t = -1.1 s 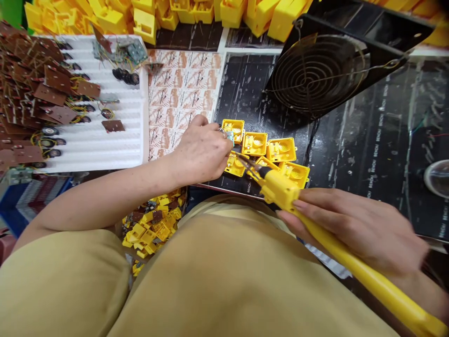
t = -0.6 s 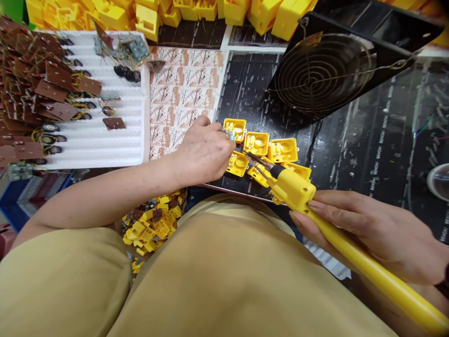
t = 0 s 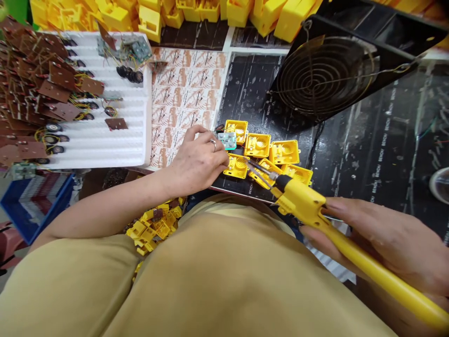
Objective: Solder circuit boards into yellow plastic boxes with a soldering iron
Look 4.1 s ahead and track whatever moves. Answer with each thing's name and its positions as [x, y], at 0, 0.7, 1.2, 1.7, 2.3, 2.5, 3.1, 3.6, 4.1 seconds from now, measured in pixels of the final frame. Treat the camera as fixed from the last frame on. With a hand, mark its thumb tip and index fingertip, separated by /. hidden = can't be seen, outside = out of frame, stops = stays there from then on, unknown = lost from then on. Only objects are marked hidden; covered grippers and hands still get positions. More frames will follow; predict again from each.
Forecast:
yellow soldering iron: [323, 223] [328, 223] [332, 222] [302, 181] [278, 148] [280, 146] [308, 151] [330, 110] [445, 95]
teal circuit board with wired parts: [227, 141] [232, 140] [233, 140] [233, 140] [213, 138] [206, 138] [188, 136] stops
brown circuit board with wired parts: [159, 66] [159, 66] [159, 66] [159, 66] [159, 66] [159, 66] [186, 79] [226, 99] [290, 146]
yellow plastic box: [236, 131] [236, 131] [236, 131] [236, 131] [209, 132] [201, 133] [202, 127] stops
yellow plastic box: [284, 153] [284, 153] [284, 153] [284, 153] [262, 152] [257, 149] stops
yellow plastic box: [236, 167] [236, 167] [236, 167] [236, 167] [226, 162] [204, 158] [204, 158] [204, 158] hidden
yellow plastic box: [265, 173] [265, 173] [265, 173] [265, 173] [250, 170] [238, 169] stops
yellow plastic box: [298, 175] [298, 175] [298, 175] [298, 175] [267, 177] [259, 176] [263, 173] stops
left hand: [226, 159]/[221, 167] [226, 161]/[219, 167] [227, 161]/[218, 167] [228, 158]/[224, 157] [232, 177]/[247, 136] [205, 140]/[209, 97] [172, 74]/[168, 65] [218, 103]/[224, 102] [272, 136]/[278, 127]

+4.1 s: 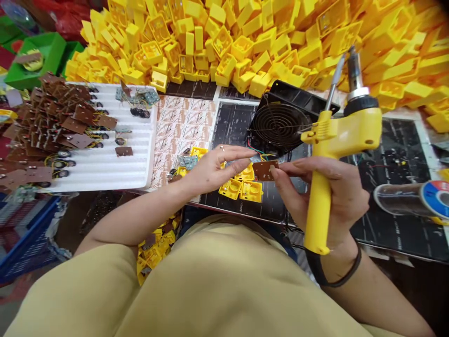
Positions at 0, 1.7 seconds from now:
yellow soldering iron: [333, 145] [325, 219]
left hand: [253, 164]/[257, 157] [235, 171]/[231, 173]
right hand: [271, 172]/[289, 167] [308, 223]/[312, 199]

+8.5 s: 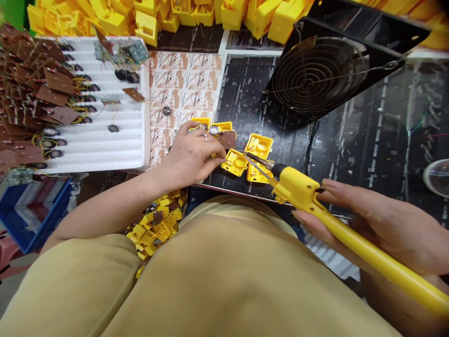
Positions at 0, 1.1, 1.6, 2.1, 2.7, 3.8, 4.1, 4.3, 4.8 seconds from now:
yellow soldering iron: hidden [319, 212] [345, 177] [307, 209] [315, 210] [316, 171] [316, 162] [305, 168] [281, 149]
brown circuit board with wired parts: [133, 95] [133, 95] [133, 95] [133, 95] [133, 95] [133, 95] [133, 95] [173, 112] [266, 154]
left hand: [222, 155]/[221, 160] [226, 156]/[217, 162] [222, 153]/[222, 158] [226, 151]/[223, 157] [226, 153]/[223, 159] [225, 153]/[222, 158] [219, 145]/[217, 151] [167, 102]/[162, 105] [134, 56]/[136, 66]

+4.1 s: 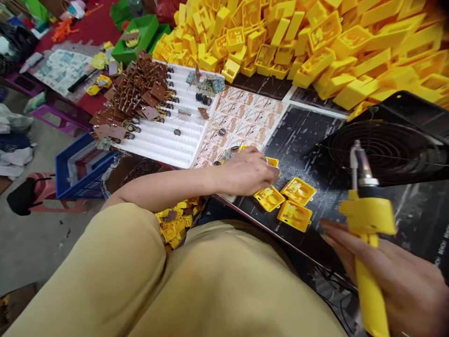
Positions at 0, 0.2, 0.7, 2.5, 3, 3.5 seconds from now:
yellow soldering iron: [366, 229] [351, 231] [327, 202] hidden hidden [379, 296]
brown circuit board with wired parts: [203, 113] [229, 135] [304, 199] hidden hidden hidden
left hand: [262, 174]/[257, 178] [226, 124]/[220, 125] [231, 95]/[223, 97] [269, 191]/[262, 194] [268, 191]/[263, 195] [270, 191]/[266, 195]
right hand: [332, 240]/[320, 225] [315, 234]/[312, 226] [283, 217]/[298, 209] unknown

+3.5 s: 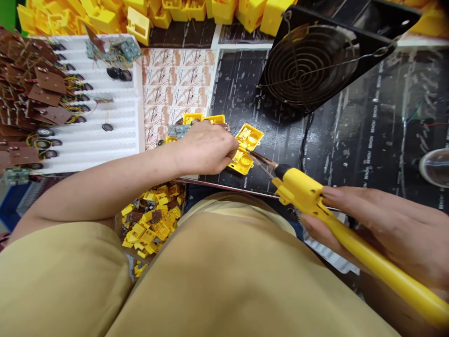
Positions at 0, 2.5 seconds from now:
yellow plastic box: [249, 137] [182, 188]
yellow plastic box: [241, 161] [179, 207]
left hand: [225, 155]/[224, 161] [154, 212]/[159, 190]

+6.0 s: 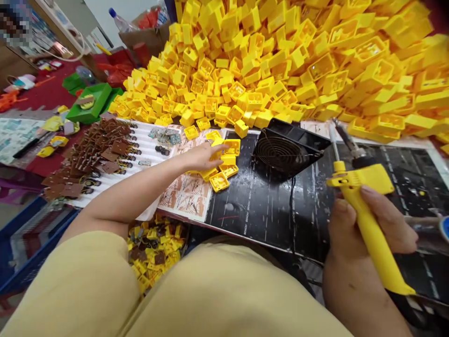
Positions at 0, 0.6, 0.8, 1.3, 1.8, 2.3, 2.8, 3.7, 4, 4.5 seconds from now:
yellow soldering iron: [359, 192] [276, 177] [264, 176] [300, 207] [291, 226] outside outside [268, 208] [252, 178] [267, 176]
yellow plastic box: [232, 147] [227, 155] stops
yellow plastic box: [219, 182] [258, 181] [234, 192] [275, 204] [252, 195] [252, 195] [252, 195] [256, 222] [250, 223] [250, 223]
yellow plastic box: hidden hidden [215, 200] [253, 204] [232, 193] [262, 203] [251, 210] [231, 223] stops
yellow plastic box: hidden [242, 184] [236, 166] hidden hidden hidden [238, 189] [232, 196] [233, 196] [252, 202]
yellow plastic box: hidden hidden hidden hidden [219, 199] [238, 209] [238, 209] [212, 206] [216, 198] [233, 200]
left hand: [221, 161]/[227, 147] [238, 188]/[242, 176] [235, 170]/[235, 161] [249, 204]/[245, 199] [230, 213]/[233, 216] [278, 217]/[286, 197] [267, 227]/[276, 205] [207, 211]/[215, 207] [209, 203]/[210, 201] [214, 187]/[217, 180]
right hand: [328, 200]/[369, 192] [258, 197]/[257, 187] [259, 190]/[252, 184] [275, 219]/[274, 215] [267, 236]/[268, 228] [410, 240]/[391, 223] [411, 247]/[445, 238] [247, 233]/[250, 218] [238, 207]/[236, 194] [255, 198]/[252, 191]

